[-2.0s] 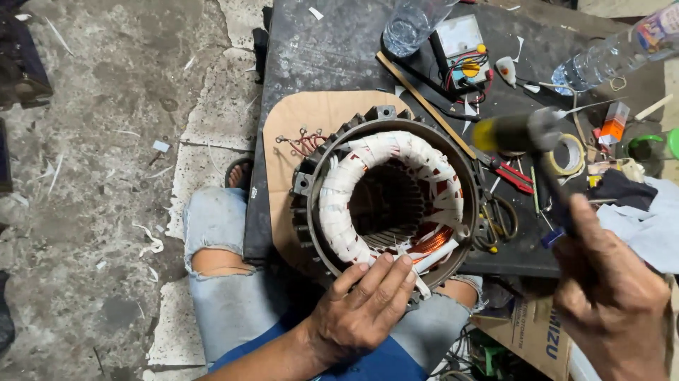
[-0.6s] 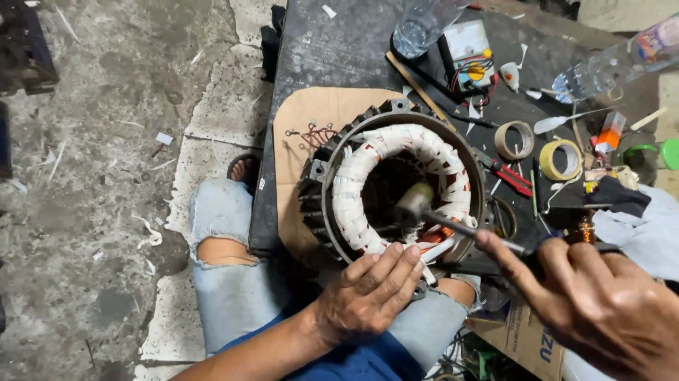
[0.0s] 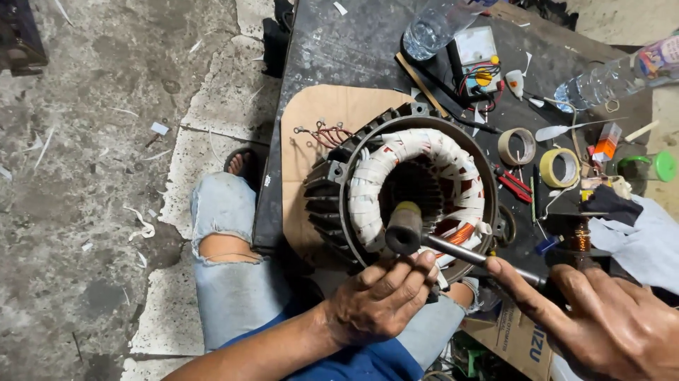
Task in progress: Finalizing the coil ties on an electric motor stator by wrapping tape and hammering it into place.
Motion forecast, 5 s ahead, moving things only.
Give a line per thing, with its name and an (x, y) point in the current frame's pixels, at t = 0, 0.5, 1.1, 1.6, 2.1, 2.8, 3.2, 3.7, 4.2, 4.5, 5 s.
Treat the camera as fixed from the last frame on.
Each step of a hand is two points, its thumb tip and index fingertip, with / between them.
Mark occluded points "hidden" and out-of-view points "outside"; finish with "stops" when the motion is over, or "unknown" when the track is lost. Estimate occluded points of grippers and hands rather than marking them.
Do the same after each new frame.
mallet with yellow-tipped head: (477, 259) (505, 224) (542, 217) (496, 207) (490, 225) stops
electric motor stator: (405, 198) (408, 196) (411, 195) (425, 197) (446, 218) (469, 233) (434, 208) (419, 202) (423, 207) (416, 203) (416, 203)
roll of white cloth tape: hidden hidden hidden hidden (455, 217) (518, 263) (524, 279) (525, 301) (552, 349) outside (394, 374)
left hand: (424, 290)/(437, 270) (426, 295)/(439, 271) (427, 292)/(441, 269) (447, 297)/(446, 263) (463, 316)/(457, 272) (460, 300)/(462, 283) (387, 199)/(374, 150) (354, 183)/(354, 162) (393, 178)/(367, 154) (411, 271)/(407, 268) (405, 380)/(406, 348)
right hand: (561, 282)/(496, 245) (561, 272)/(504, 241) (598, 280)/(587, 227) (494, 225)/(504, 203) (443, 220)/(460, 190) (543, 275)/(520, 229) (545, 291)/(527, 245) (537, 317)/(534, 267) (571, 379)/(568, 309) outside/(556, 328) outside/(412, 346)

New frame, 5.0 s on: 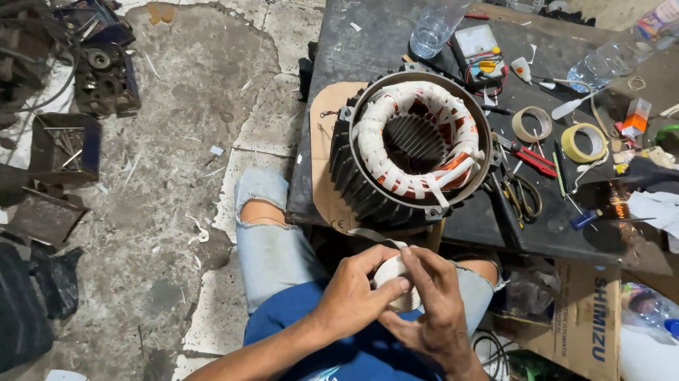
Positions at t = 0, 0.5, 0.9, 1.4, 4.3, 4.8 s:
roll of white cloth tape: (399, 282) (375, 272) (378, 256) (349, 191) hidden hidden
left hand: (408, 283)/(410, 262) (391, 267)/(393, 257) (393, 242)/(394, 231) (335, 187)/(323, 175) unknown
right hand: (380, 306)/(411, 251) (416, 305)/(406, 276) (380, 299)/(392, 235) (359, 301)/(343, 302) unknown

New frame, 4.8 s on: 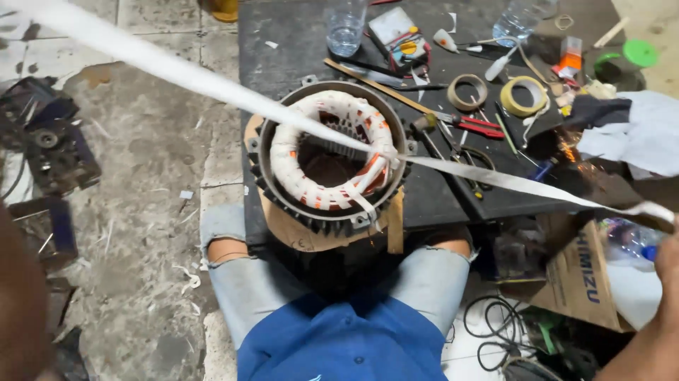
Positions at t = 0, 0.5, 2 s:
roll of white cloth tape: hidden (385, 30) (569, 34)
large metal scissors: (469, 161) (471, 160) (427, 226)
right hand: (678, 221)/(668, 210) (480, 160)/(486, 160) (490, 228)/(395, 257)

